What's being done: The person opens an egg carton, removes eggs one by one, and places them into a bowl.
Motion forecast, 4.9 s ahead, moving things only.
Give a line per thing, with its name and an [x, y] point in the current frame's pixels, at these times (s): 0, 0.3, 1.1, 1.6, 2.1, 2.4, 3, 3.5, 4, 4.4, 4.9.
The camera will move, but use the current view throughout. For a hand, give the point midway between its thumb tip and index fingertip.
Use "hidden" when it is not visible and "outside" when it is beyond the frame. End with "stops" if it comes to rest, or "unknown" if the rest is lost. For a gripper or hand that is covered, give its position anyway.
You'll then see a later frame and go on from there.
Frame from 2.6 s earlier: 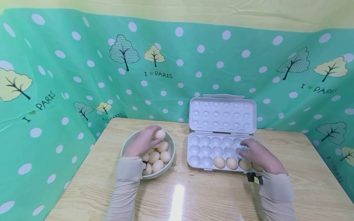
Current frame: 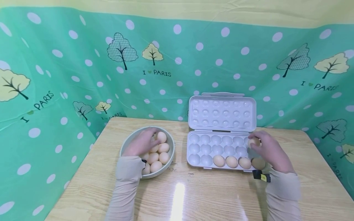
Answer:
pale brown egg: [253, 142] [253, 141] [250, 142] [246, 141] [245, 137] [242, 137] [233, 134] [222, 134] [214, 135] [203, 137] [199, 141]
right hand: [249, 142] [249, 141] [246, 140] [244, 137] [242, 137] [241, 136] [231, 134] [222, 133] [212, 134] [201, 137] [197, 141]

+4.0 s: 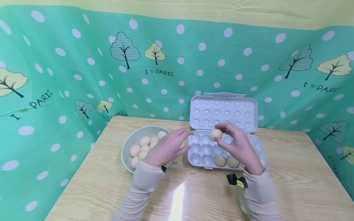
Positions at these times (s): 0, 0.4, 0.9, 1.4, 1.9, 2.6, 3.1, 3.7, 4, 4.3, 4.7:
pale brown egg: [216, 135] [205, 137] [201, 140] [197, 142] [195, 142] [189, 138] [178, 131] [168, 128] [166, 130] [165, 133] [164, 135]
left hand: [191, 140] [194, 143] [195, 144] [196, 144] [196, 142] [188, 140] [177, 133] [167, 129] [165, 131] [163, 134] [162, 137]
right hand: [214, 134] [203, 137] [198, 141] [194, 143] [194, 143] [194, 142] [203, 144] [210, 151] [212, 154] [214, 156] [216, 158]

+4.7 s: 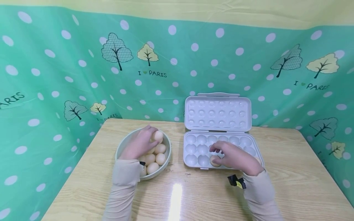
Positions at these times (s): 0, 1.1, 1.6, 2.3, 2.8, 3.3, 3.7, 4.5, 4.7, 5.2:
pale brown egg: [215, 161] [215, 160] [214, 159] [214, 158] [215, 153] [213, 151] [213, 153] [210, 147] [209, 146] [207, 146]
left hand: [156, 138] [158, 141] [158, 139] [158, 143] [161, 137] [164, 137] [165, 137] [170, 139] [173, 139] [184, 143]
right hand: [211, 157] [213, 162] [214, 162] [212, 160] [212, 155] [210, 154] [210, 156] [208, 151] [207, 149] [204, 149]

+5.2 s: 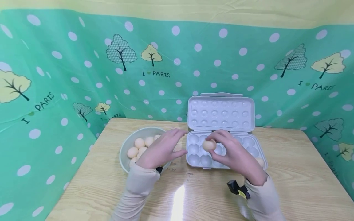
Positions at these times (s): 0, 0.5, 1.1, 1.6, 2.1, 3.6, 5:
pale brown egg: [209, 145] [204, 147] [199, 148] [198, 146] [197, 144] [172, 133] [165, 137]
left hand: [186, 142] [196, 150] [199, 152] [200, 149] [198, 146] [172, 134] [166, 140]
right hand: [206, 149] [202, 150] [196, 150] [197, 150] [198, 149] [211, 147] [227, 160]

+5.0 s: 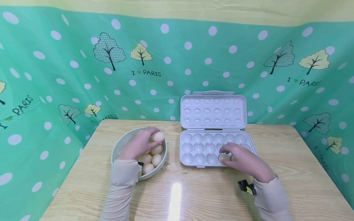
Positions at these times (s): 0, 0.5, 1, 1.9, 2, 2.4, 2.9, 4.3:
pale brown egg: [158, 137] [158, 141] [158, 141] [159, 142] [159, 142] [159, 143] [160, 145] hidden
pale brown egg: [223, 158] [224, 159] [224, 159] [223, 158] [223, 158] [223, 157] [222, 153] [209, 144]
left hand: [158, 140] [158, 144] [159, 146] [160, 146] [160, 146] [159, 146] [159, 144] [170, 137]
right hand: [220, 158] [224, 160] [226, 163] [221, 161] [221, 161] [221, 159] [219, 156] [206, 147]

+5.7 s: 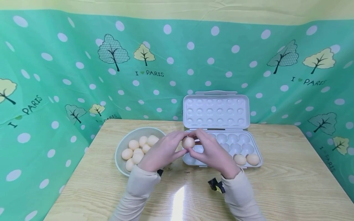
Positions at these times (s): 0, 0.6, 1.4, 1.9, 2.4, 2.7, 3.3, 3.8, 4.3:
pale brown egg: [188, 143] [185, 139] [175, 136] [162, 136] [157, 143] [153, 147] [153, 150] [153, 153] [153, 154]
left hand: [188, 143] [185, 141] [174, 137] [163, 138] [158, 146] [153, 150] [152, 153] [152, 155] [153, 157]
right hand: [185, 144] [184, 142] [194, 141] [198, 141] [207, 144] [214, 148] [230, 161] [234, 163] [236, 162]

